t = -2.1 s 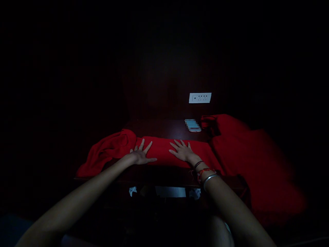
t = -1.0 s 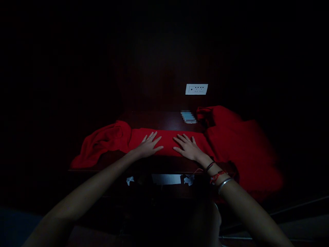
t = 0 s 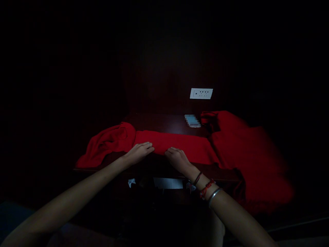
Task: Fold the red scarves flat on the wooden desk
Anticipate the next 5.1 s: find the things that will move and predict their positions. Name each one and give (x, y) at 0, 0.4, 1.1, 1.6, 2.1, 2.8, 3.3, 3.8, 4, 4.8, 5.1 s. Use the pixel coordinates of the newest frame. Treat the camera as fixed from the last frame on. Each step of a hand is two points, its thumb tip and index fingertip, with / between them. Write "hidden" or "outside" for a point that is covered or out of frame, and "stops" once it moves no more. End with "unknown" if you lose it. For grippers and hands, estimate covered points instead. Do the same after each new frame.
red fringed scarf: (167, 142) (165, 144) (164, 145) (167, 147) (170, 147) (175, 149) (174, 149) (176, 148) (176, 149) (175, 143) (176, 144)
left hand: (149, 151)/(153, 152) (140, 152)/(149, 155) (134, 154)/(145, 155) (159, 150)/(162, 142) (161, 150)/(162, 141) unknown
right hand: (167, 155)/(165, 157) (169, 159)/(164, 160) (171, 160)/(165, 157) (172, 155)/(172, 146) (177, 151)/(177, 143) (191, 152)/(193, 144) (189, 146)/(193, 138) (189, 147)/(192, 139) (186, 156)/(187, 145) (168, 158)/(167, 157) (170, 161)/(168, 160)

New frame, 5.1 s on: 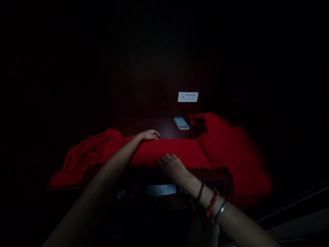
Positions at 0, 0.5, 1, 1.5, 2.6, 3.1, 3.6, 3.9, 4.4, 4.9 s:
red fringed scarf: (167, 148) (164, 148) (168, 147) (161, 142) (210, 152) (193, 154) (197, 148) (200, 152) (200, 144) (203, 144)
left hand: (158, 140)/(159, 137) (156, 139)/(158, 138) (158, 139)/(158, 139) (164, 129)/(166, 126) (229, 138)/(233, 131) (160, 155)/(155, 138) (130, 124)/(132, 122) (139, 143)/(134, 134) (144, 144)/(134, 126) (144, 144)/(147, 145)
right hand: (162, 166)/(160, 165) (164, 164)/(161, 165) (161, 163)/(159, 163) (172, 150)/(164, 148) (265, 159)/(259, 150) (218, 155)/(213, 144) (222, 152)/(220, 150) (216, 155)/(212, 148) (191, 152)/(187, 152) (188, 155)/(185, 154)

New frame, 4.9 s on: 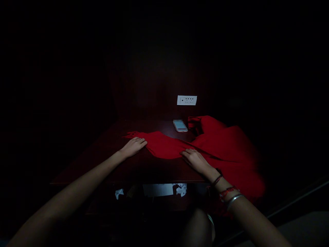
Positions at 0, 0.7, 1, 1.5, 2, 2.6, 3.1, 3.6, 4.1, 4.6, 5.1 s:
red fringed scarf: (198, 146) (196, 146) (196, 145) (199, 145) (200, 146) (195, 156) (193, 157) (198, 153) (200, 148) (200, 151) (193, 152)
left hand: (141, 145)/(145, 145) (127, 150)/(130, 149) (129, 149)/(131, 148) (145, 135)/(150, 127) (132, 137)/(137, 135) (134, 140)/(135, 139) (128, 140)/(126, 141) (131, 139)/(128, 140) (139, 139)/(139, 134) (129, 147)/(129, 141) (128, 157)/(132, 148)
right hand: (183, 157)/(181, 155) (183, 156)/(184, 158) (181, 152)/(180, 150) (177, 141)/(175, 141) (177, 152)/(173, 152) (181, 146)/(180, 145) (183, 140)/(182, 138) (191, 137)/(190, 136) (177, 143)/(176, 136) unknown

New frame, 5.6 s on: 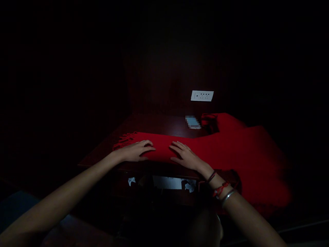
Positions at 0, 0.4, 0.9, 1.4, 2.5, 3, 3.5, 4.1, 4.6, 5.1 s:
red fringed scarf: (208, 151) (207, 151) (207, 152) (206, 151) (207, 151) (209, 151) (209, 153) (204, 153) (208, 149) (199, 149)
left hand: (146, 155)/(153, 147) (139, 147)/(146, 143) (130, 144)/(135, 142) (129, 141)/(134, 138) (130, 151)/(138, 151) (128, 154)/(136, 153) (167, 144)/(165, 137) (178, 148)/(177, 140) (164, 141)/(161, 134) (161, 138)/(162, 134)
right hand: (172, 159)/(170, 147) (169, 159)/(167, 152) (160, 150)/(158, 146) (161, 143)/(162, 145) (163, 158)/(162, 159) (178, 165)/(175, 155) (208, 146)/(208, 138) (209, 152)/(208, 142) (190, 164)/(187, 152) (179, 164)/(179, 161)

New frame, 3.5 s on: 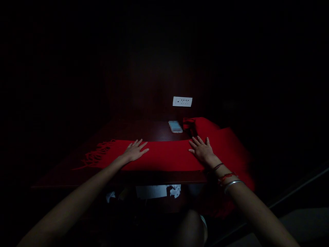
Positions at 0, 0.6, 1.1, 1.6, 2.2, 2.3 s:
red fringed scarf: (190, 155) (185, 155) (189, 151) (180, 152) stops
left hand: (149, 150)/(148, 142) (161, 153)/(160, 145) (146, 147)/(144, 140) (143, 144)/(145, 140) (166, 145)/(165, 144) (167, 145)/(167, 144)
right hand: (189, 148)/(189, 141) (190, 155)/(188, 145) (172, 168)/(169, 156) (161, 170)/(161, 167) (173, 165)/(173, 166) (173, 166)/(173, 166)

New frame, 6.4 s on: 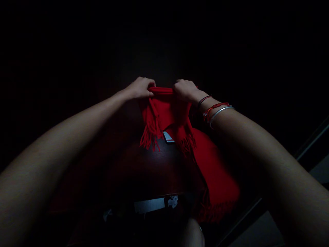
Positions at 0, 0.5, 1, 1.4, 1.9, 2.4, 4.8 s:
red fringed scarf: (167, 113) (136, 156) (135, 162) (136, 155) (135, 150) (134, 151) (139, 149)
left hand: (155, 92)/(154, 89) (120, 166)/(125, 166) (113, 176)/(127, 166) (115, 161)/(125, 155) (119, 155)/(125, 150) (128, 158)/(129, 151) unknown
right hand: (174, 91)/(176, 91) (140, 174)/(141, 168) (141, 157)/(143, 152) (149, 150)/(148, 150) (150, 150)/(146, 143) (147, 146)/(144, 146) (207, 114)/(204, 111)

